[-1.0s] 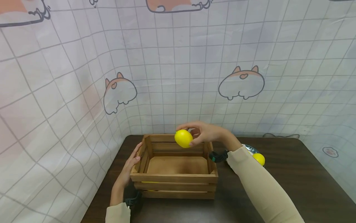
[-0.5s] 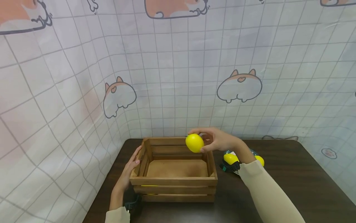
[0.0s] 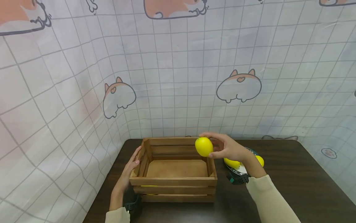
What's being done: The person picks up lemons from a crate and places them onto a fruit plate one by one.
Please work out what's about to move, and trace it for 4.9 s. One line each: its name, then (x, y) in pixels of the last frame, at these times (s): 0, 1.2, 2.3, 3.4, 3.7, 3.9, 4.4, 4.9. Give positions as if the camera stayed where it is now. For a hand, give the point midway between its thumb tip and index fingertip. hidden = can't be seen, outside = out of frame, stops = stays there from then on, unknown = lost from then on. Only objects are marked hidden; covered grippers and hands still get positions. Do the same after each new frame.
yellow lemon: (204, 147) (221, 153) (231, 155) (241, 161) (239, 163) (238, 163) stops
right hand: (202, 145) (219, 150) (229, 152) (237, 158) (235, 160) (234, 160) stops

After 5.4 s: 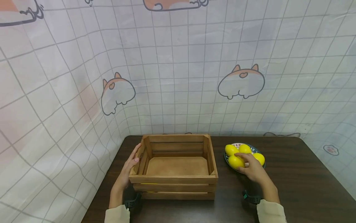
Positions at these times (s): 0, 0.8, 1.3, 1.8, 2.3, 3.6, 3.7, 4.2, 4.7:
right hand: (233, 159) (238, 154) (240, 150) (234, 146) (224, 147) (182, 144) (178, 144) (161, 152) (157, 158)

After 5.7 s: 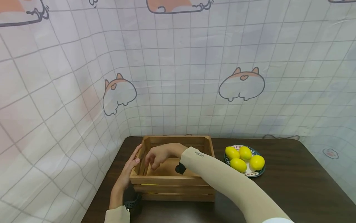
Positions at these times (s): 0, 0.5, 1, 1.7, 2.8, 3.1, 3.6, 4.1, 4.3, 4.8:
yellow lemon: (148, 185) (148, 185) (148, 185) hidden hidden hidden (150, 175) (154, 169) (155, 166) (158, 157)
right hand: (150, 166) (151, 169) (150, 174) (150, 179) (150, 180) (150, 180) (151, 176) (154, 168) (155, 164) (159, 156)

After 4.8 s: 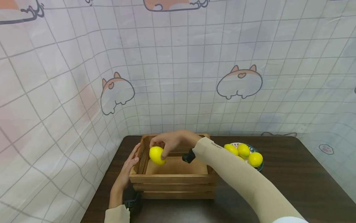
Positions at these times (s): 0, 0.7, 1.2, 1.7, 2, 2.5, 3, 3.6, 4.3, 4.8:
yellow lemon: (157, 155) (163, 145) (172, 138) (183, 133) (189, 131) (204, 133) (219, 138) (231, 147) (238, 155) (242, 156)
right hand: (158, 154) (163, 144) (171, 137) (180, 132) (188, 130) (202, 132) (217, 137) (230, 144) (235, 151) (239, 153)

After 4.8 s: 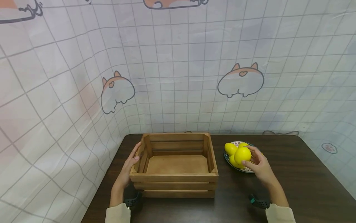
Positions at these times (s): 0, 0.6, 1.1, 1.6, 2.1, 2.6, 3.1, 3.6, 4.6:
yellow lemon: (243, 155) (250, 158) (254, 161) (253, 162) (253, 162) (255, 165) (256, 166) (252, 165) (253, 164)
right hand: (240, 152) (246, 153) (249, 157) (248, 160) (249, 159) (251, 160) (255, 159) (252, 159) (257, 156)

